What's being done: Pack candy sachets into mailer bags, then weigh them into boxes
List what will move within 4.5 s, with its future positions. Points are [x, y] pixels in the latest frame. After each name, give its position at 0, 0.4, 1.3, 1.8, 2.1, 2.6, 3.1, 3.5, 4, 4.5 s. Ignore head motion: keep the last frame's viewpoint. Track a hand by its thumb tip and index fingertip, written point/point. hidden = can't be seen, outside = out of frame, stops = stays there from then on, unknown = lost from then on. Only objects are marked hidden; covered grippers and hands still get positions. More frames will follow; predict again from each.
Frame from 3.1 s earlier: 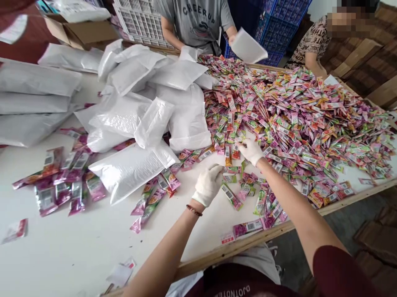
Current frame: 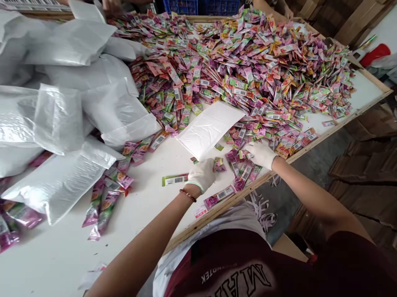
bunch of candy sachets: [217, 165] [233, 165] [210, 171] [233, 152] [236, 152] [238, 147] [241, 142] [271, 139] [274, 149] [257, 159]
left hand: [216, 173]/[214, 169] [223, 173]/[233, 164] [225, 177]/[218, 179] [240, 160]/[237, 156] [237, 161]/[236, 156] unknown
right hand: [251, 155]/[245, 151] [252, 178]/[244, 178] [269, 143]/[272, 141] [269, 156]/[261, 153] [267, 163]/[261, 160] [253, 166]/[244, 162] [288, 141]/[288, 135] [293, 142]/[292, 138] [291, 142]/[286, 138] [287, 143]/[285, 138]

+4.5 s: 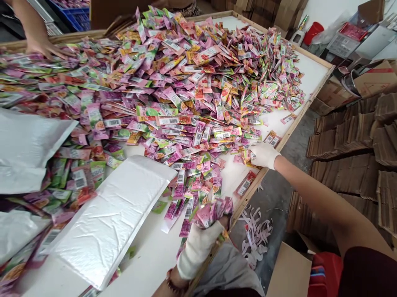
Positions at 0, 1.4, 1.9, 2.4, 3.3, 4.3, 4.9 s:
white padded mailer bag: [113, 219] [113, 219] [103, 223] [96, 271] outside outside outside
bunch of candy sachets: [212, 213] [188, 231] [195, 235] [197, 237] [120, 292] [127, 275] outside
right hand: [253, 160]/[250, 153] [178, 253]/[181, 221] [195, 235]/[200, 244] [194, 240]/[202, 244] outside/[127, 271] [136, 288]/[124, 273] [77, 288]/[87, 258]

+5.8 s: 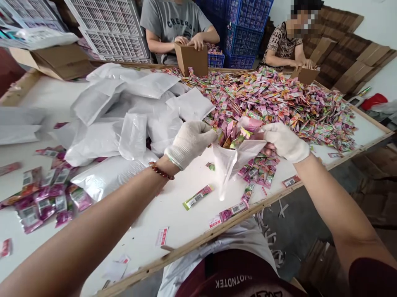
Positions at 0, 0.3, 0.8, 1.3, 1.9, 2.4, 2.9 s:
white padded mailer bag: [234, 161] [249, 154] [239, 206] [228, 212] [228, 208] [230, 209] [225, 203]
bunch of candy sachets: [237, 134] [249, 142] hidden hidden hidden hidden hidden
left hand: [214, 136]/[210, 144] [229, 131]/[227, 139] [240, 243]/[228, 261] [223, 264]/[215, 286] [240, 218]/[243, 200] [219, 252]/[230, 232] [212, 244]/[216, 244]
right hand: [251, 137]/[262, 145] [272, 144]/[284, 155] [265, 251]/[254, 252] unknown

